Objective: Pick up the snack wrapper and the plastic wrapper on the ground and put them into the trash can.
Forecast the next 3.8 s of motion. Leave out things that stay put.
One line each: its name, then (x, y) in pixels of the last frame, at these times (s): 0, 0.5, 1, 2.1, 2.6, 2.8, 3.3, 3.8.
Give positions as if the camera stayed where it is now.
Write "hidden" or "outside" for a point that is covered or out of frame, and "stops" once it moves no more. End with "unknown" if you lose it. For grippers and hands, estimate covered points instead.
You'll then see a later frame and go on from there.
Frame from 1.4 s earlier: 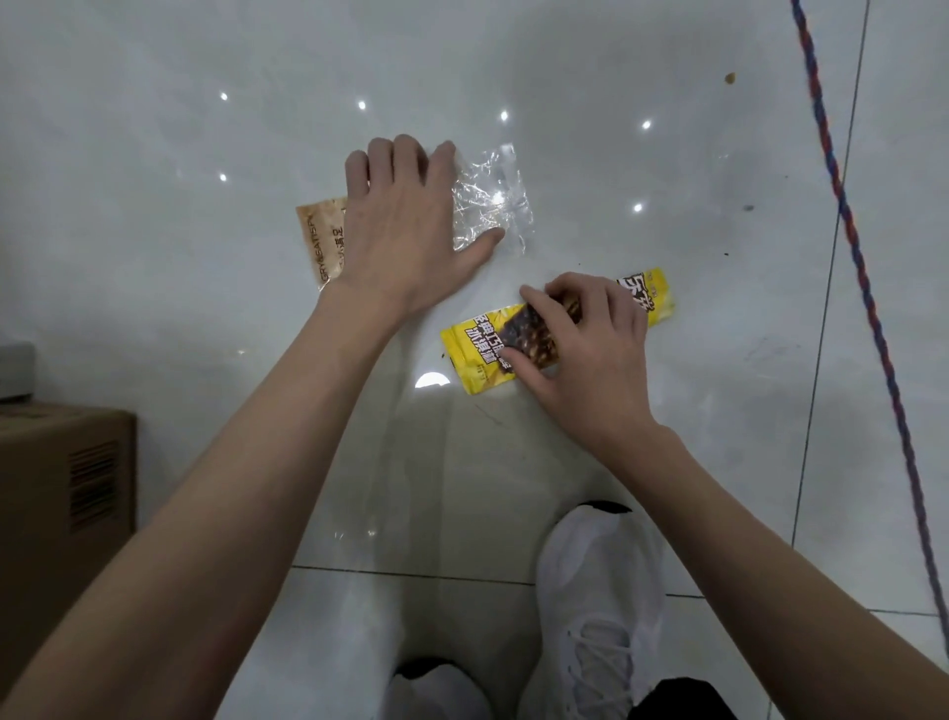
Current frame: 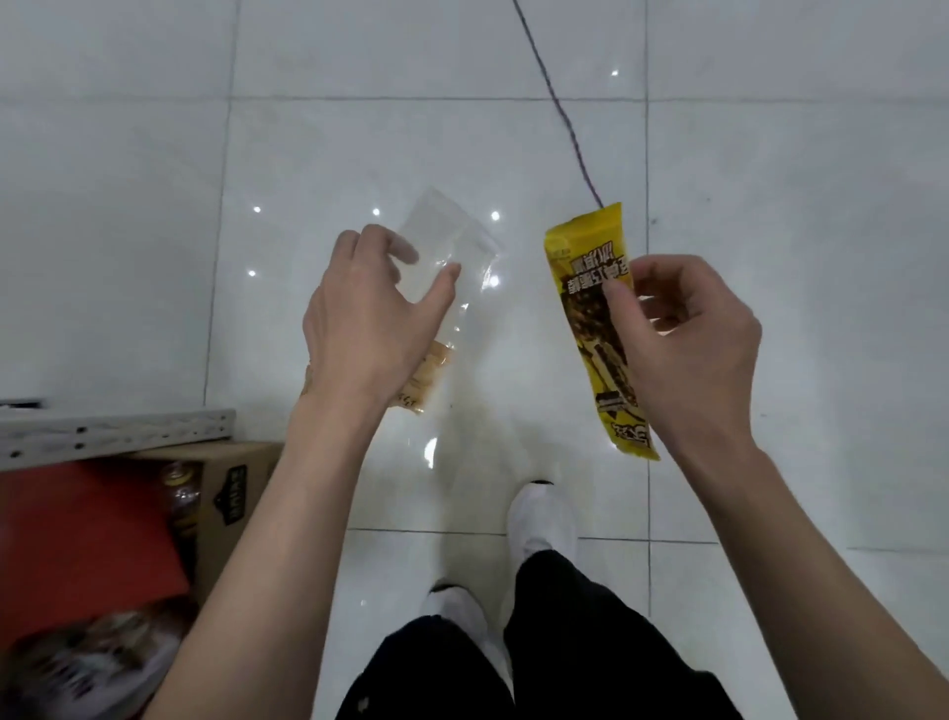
clear plastic wrapper with tan end: (433, 297) hidden hidden hidden hidden hidden hidden outside
yellow snack wrapper: (602, 330) hidden hidden hidden hidden hidden hidden outside

